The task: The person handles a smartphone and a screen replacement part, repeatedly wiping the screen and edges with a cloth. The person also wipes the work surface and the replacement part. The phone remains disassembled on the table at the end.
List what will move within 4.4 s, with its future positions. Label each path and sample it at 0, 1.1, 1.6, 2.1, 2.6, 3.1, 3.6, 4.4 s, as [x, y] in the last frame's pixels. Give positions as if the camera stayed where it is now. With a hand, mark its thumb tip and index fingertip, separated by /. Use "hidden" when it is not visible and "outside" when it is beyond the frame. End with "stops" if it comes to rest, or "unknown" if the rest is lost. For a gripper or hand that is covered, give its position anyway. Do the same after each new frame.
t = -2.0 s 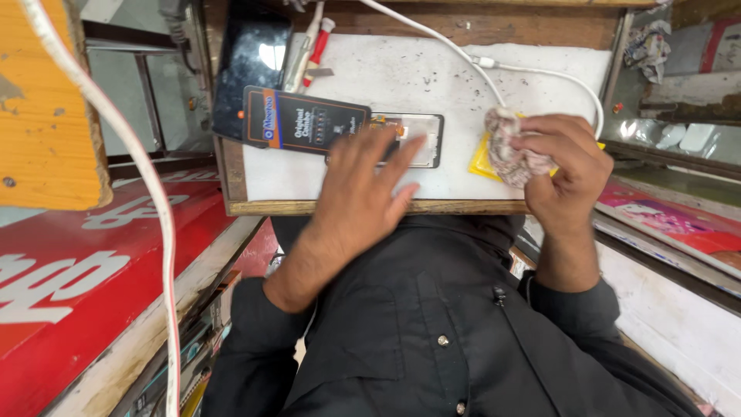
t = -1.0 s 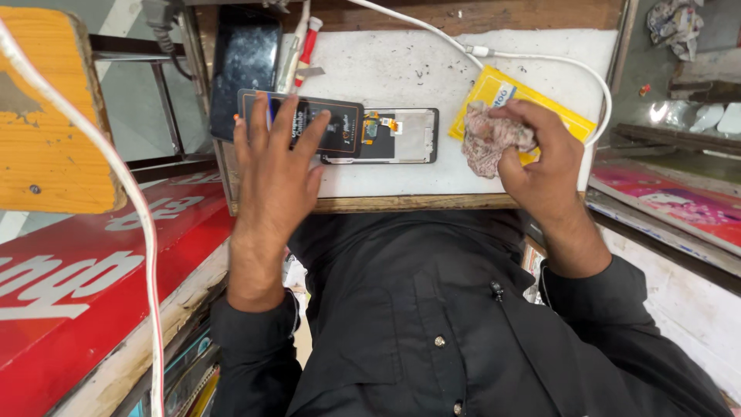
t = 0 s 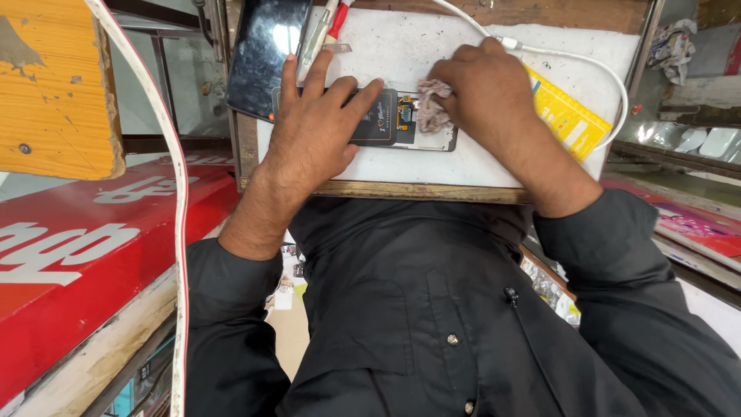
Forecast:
crumpled pinkish cloth: [435, 107] [434, 194] [561, 189] [411, 173] [443, 163] [468, 189] [349, 145] [377, 88]
black and yellow replacement screen: [338, 117] [333, 114] [345, 111] [371, 111] [439, 93] [532, 128] [531, 132] [524, 118]
left hand: [354, 147]/[379, 81] [352, 148]/[368, 81] [342, 142]/[371, 86] [374, 141]/[410, 76] [434, 184]/[411, 165] [445, 202]/[440, 189] [318, 147]/[331, 113] [378, 79]/[370, 70]
right hand: [447, 98]/[435, 78] [465, 218]/[432, 205] [580, 180]/[560, 162] [392, 165]/[407, 84] [428, 140]/[469, 62] [476, 153]/[516, 91] [547, 148]/[548, 107] [616, 140]/[630, 120]

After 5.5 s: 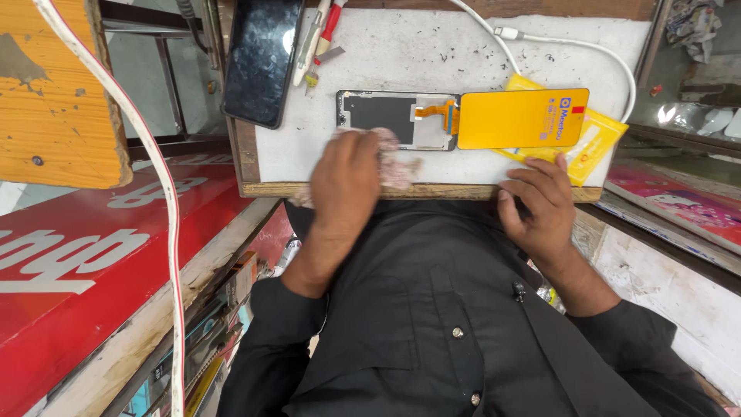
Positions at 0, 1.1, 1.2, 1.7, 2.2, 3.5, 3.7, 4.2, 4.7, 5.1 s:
crumpled pinkish cloth: [388, 162] [366, 175] [403, 213] [440, 195] [448, 209] [342, 164] [323, 160] [332, 99] [355, 98] [351, 93]
left hand: [372, 152]/[375, 134] [342, 174]/[354, 157] [376, 203]/[385, 186] [424, 220]/[444, 209] [437, 221]/[446, 209] [344, 166]/[338, 147] [327, 156]/[320, 134] [330, 99]/[332, 83] [355, 98]/[353, 84] [355, 92]/[353, 82]
right hand: [505, 191]/[505, 186] [465, 211]/[466, 194] [423, 229]/[430, 183] [425, 204]/[411, 165] [446, 176]/[444, 166] [424, 192]/[419, 159] [429, 168]/[420, 119] [429, 156]/[425, 86] [444, 161]/[448, 81] [447, 159]/[462, 82]

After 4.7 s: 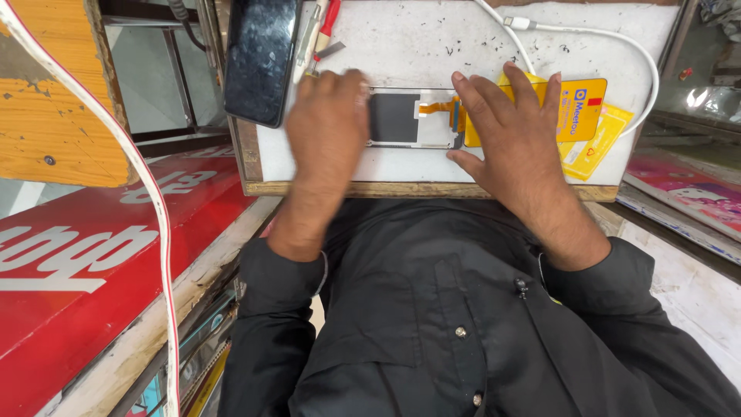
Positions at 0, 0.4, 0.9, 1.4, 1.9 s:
crumpled pinkish cloth: [362, 93] [358, 87] [360, 81] [348, 120] [334, 163]
black and yellow replacement screen: [536, 112] [536, 116] [535, 121] [534, 125] [531, 128]
left hand: [363, 92]/[361, 78] [363, 86]/[360, 76] [357, 86]/[357, 75] [418, 96]/[421, 79] [336, 164]/[321, 143]
right hand: [454, 158]/[460, 75] [458, 155]/[474, 76] [459, 158]/[473, 90] [458, 158]/[471, 90] [435, 189]/[430, 143]

